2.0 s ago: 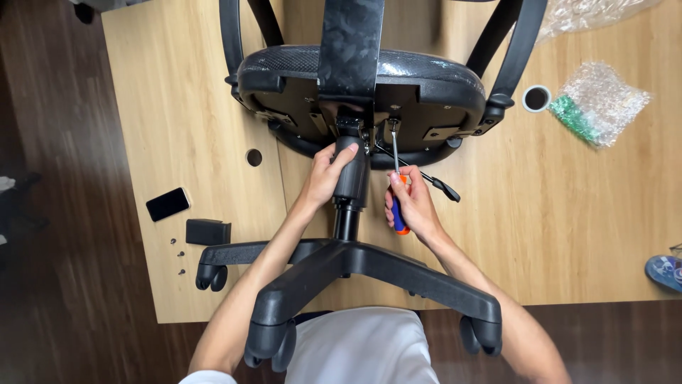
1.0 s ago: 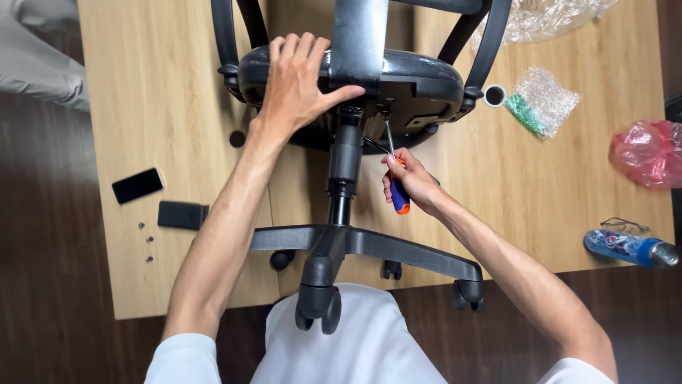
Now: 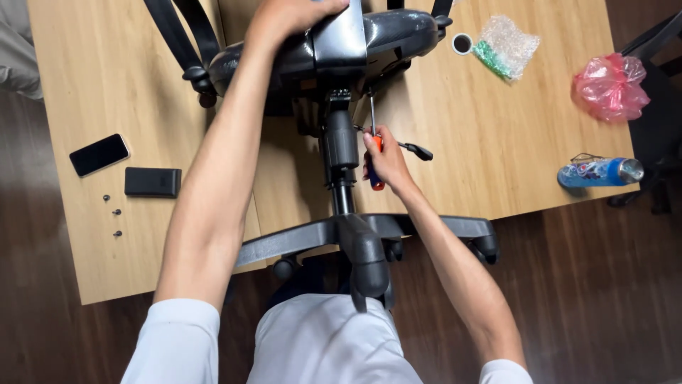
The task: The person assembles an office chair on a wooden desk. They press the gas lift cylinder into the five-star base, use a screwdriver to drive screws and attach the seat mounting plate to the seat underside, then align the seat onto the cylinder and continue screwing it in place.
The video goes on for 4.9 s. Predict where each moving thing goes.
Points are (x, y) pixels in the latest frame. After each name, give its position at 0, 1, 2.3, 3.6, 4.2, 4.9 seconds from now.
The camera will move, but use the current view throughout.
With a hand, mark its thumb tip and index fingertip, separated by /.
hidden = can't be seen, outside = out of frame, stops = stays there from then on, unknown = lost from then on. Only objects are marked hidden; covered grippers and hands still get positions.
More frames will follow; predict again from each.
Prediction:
black office chair: (337, 91) (338, 72) (345, 94) (341, 42) (348, 50) (342, 37)
orange and blue screwdriver: (375, 149) (377, 143) (364, 153) (367, 125) (376, 119) (373, 120)
left hand: (345, 1)/outside outside outside/(336, 8) outside (347, 14)/(349, 29) outside/(351, 7)
right hand: (364, 135)/(364, 135) (367, 132)/(365, 128) (364, 129)/(351, 133) (353, 117)/(353, 116) (364, 109)/(362, 109) (360, 117)/(360, 116)

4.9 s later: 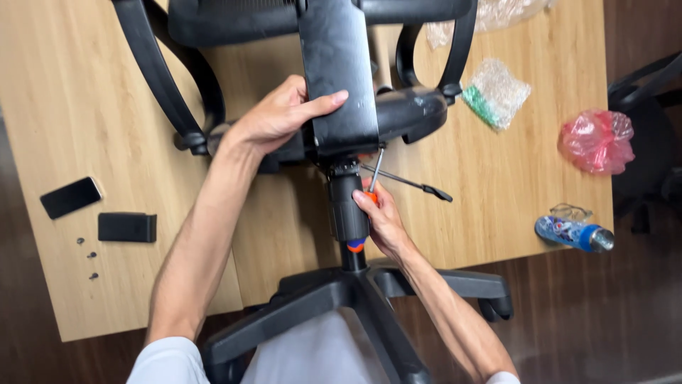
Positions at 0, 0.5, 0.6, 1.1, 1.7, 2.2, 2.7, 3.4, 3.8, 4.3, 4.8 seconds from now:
black office chair: (343, 143) (336, 142) (337, 145) (339, 144) (329, 147) (330, 150) (326, 147) (326, 141) (326, 146) (334, 153) (336, 154)
orange and blue screwdriver: (370, 197) (369, 191) (373, 192) (374, 193) (368, 190) (387, 191) (388, 194) (390, 191) (392, 188) (398, 191) (392, 196)
left hand: (341, 102)/(355, 107) (331, 93)/(343, 104) (331, 95)/(343, 106) (365, 179)/(382, 105) (356, 164)/(370, 105) (355, 168)/(366, 105) (353, 164)/(362, 98) (354, 161)/(362, 95) (354, 163)/(362, 95) (358, 173)/(369, 105) (359, 174)/(369, 109)
right hand: (356, 196)/(356, 189) (356, 187)/(355, 184) (358, 189)/(356, 186) (359, 188)/(357, 182) (357, 184)/(354, 189) (375, 189)/(379, 180) (394, 177)/(380, 186) (399, 169)/(383, 196) (390, 184)/(389, 194) (392, 190)/(393, 198) (381, 191)/(386, 200)

